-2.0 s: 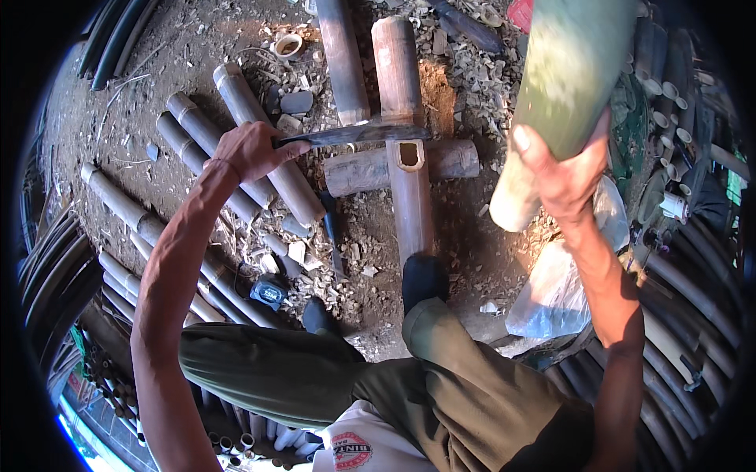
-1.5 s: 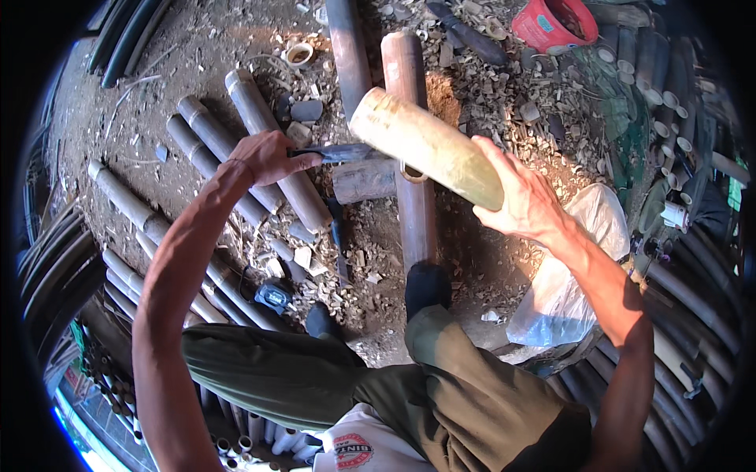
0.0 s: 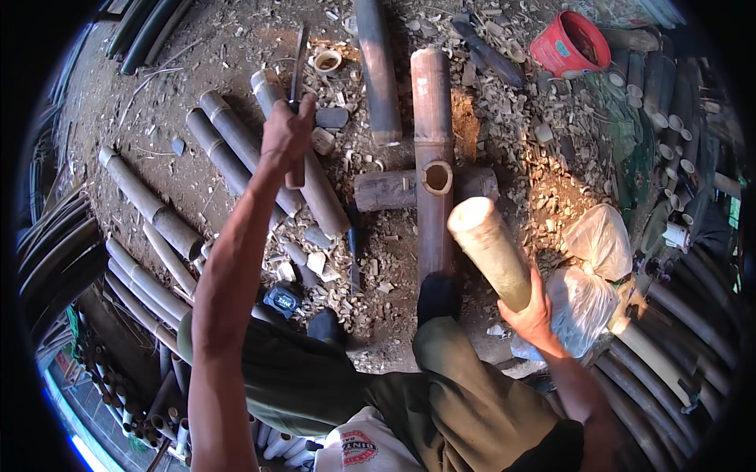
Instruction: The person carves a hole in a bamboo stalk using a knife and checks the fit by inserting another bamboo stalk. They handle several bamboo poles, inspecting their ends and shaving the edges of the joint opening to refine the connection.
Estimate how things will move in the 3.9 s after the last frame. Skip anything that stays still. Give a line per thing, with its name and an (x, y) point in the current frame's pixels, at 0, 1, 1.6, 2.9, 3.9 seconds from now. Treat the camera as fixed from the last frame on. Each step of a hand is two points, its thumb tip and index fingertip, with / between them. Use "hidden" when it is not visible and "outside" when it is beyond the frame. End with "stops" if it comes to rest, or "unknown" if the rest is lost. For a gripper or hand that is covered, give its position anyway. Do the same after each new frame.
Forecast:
short green bamboo piece: (494, 256) (501, 289) stops
machete with a reddish wooden handle: (295, 104) (318, 108) stops
curved carving knife with a thick dark handle: (489, 53) (489, 53) (489, 53) (460, 238) (500, 172)
left hand: (318, 100)/(299, 118) (328, 201)/(329, 186) (422, 203)/(405, 208) (454, 236)/(464, 251) (434, 196)/(463, 213)
right hand: (505, 304)/(533, 267) (464, 377)/(474, 371) (506, 103)/(519, 83) (468, 272)/(467, 252) (460, 208)/(463, 203)

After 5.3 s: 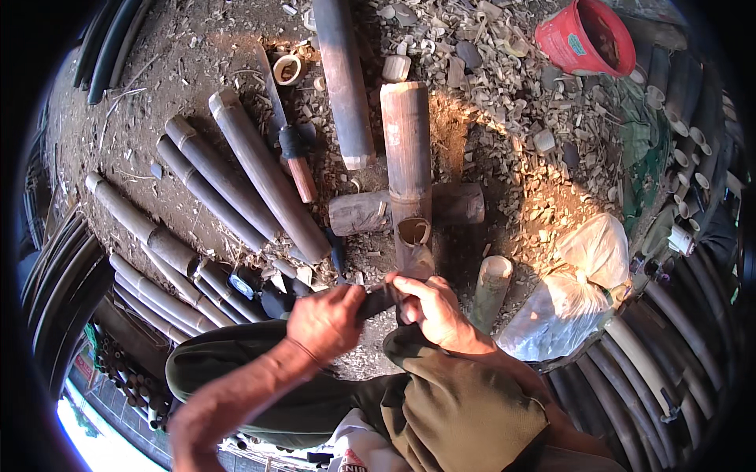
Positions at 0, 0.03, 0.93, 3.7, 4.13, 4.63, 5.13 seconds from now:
curved carving knife with a thick dark handle: (383, 297) (387, 302) (429, 285) (465, 268) (402, 282) (462, 279) (447, 292)
left hand: (359, 317)/(357, 298) (368, 323)/(363, 306) (429, 319)/(410, 277) (443, 256)/(467, 255) (404, 258)/(396, 264) (446, 253)/(470, 248) (447, 268)/(464, 264)
right hand: (404, 278)/(390, 283) (409, 280)/(394, 287) (426, 259)/(417, 272) (472, 282)/(467, 270) (397, 298)/(408, 270) (478, 284)/(471, 260) (469, 315)/(462, 283)

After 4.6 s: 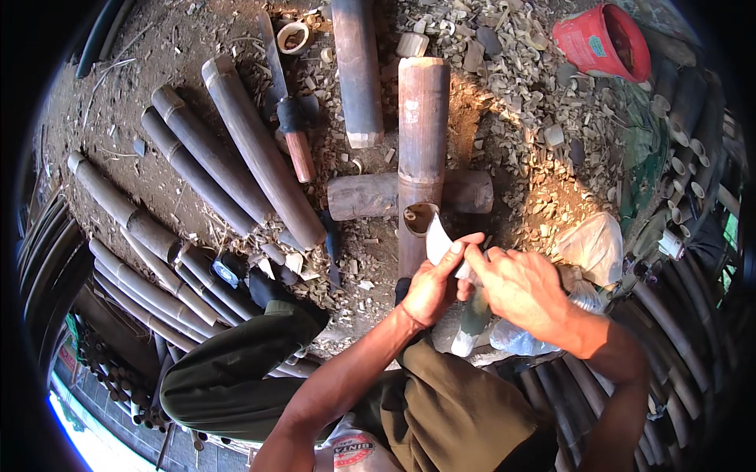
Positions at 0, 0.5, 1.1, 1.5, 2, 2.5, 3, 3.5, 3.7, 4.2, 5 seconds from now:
curved carving knife with a thick dark handle: (475, 271) (460, 287) (451, 288) (453, 279) (413, 265) (479, 230) (457, 251) (360, 254) (384, 230) (366, 249) (374, 276)
left hand: (456, 243)/(479, 239) (456, 259)/(471, 255) (451, 258)/(463, 256) (439, 250)/(453, 263) (421, 240)/(403, 255) (441, 213)/(465, 214) (466, 339)/(458, 279) (339, 282)/(331, 259) (344, 241)/(338, 225) (327, 251)/(337, 236) (327, 283)/(338, 267)
right hand: (487, 277)/(481, 252) (477, 308)/(471, 275) (468, 310)/(466, 276) (457, 299)/(453, 271) (402, 290)/(412, 257) (469, 243)/(463, 225) (455, 266)/(462, 266) (375, 226)/(356, 244) (424, 212)/(399, 216) (406, 248)/(384, 240) (400, 261)/(383, 261)

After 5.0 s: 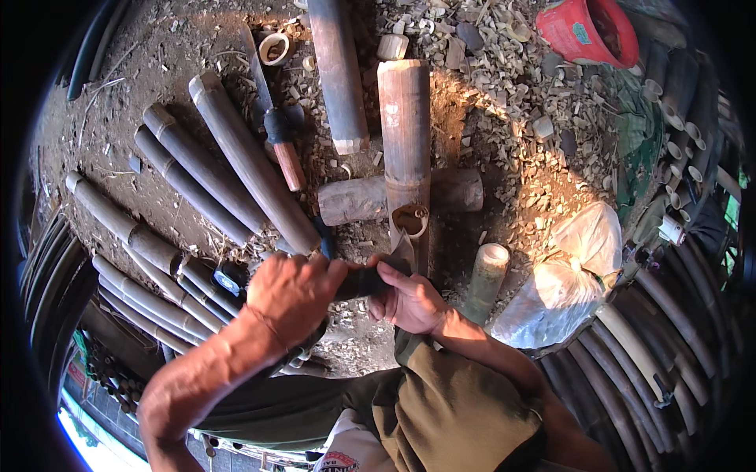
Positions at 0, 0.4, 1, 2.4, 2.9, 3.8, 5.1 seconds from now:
curved carving knife with a thick dark handle: (364, 281) (401, 296) (423, 274) (456, 269) (459, 251) (458, 228) (405, 275)
left hand: (319, 290)/(328, 275) (362, 302)/(366, 291) (429, 311)/(414, 265) (459, 248)/(447, 275) (452, 229)/(460, 254) (426, 217)/(451, 227) (404, 250)/(390, 264)
right hand: (388, 264)/(372, 265) (417, 283)/(406, 280) (413, 251)/(411, 260) (449, 279)/(452, 256) (461, 263)/(466, 246) (457, 242)/(457, 239) (390, 289)/(400, 259)

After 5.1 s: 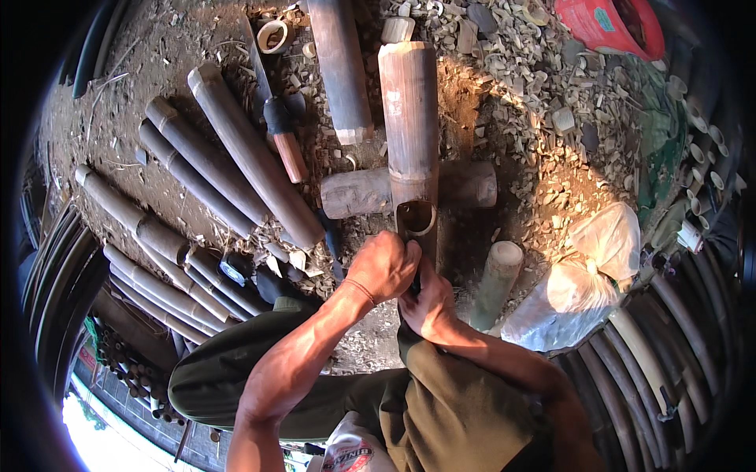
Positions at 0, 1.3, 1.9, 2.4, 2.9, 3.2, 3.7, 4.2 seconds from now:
curved carving knife with a thick dark handle: (413, 274) (450, 279) (422, 270) (486, 188) (440, 288) (362, 261) (411, 217) (357, 259)
left hand: (414, 247)/(399, 261) (434, 249)/(446, 278) (423, 244)/(410, 256) (413, 213)/(435, 232) (431, 339)/(423, 284) (353, 293)/(341, 271) (378, 216)/(372, 212) (312, 270)/(320, 254)
right hand: (397, 287)/(410, 256) (452, 297)/(454, 272) (413, 290)/(422, 266) (442, 234)/(452, 231) (439, 268)/(428, 274) (367, 239)/(359, 257) (450, 218)/(428, 212) (392, 253)/(369, 252)

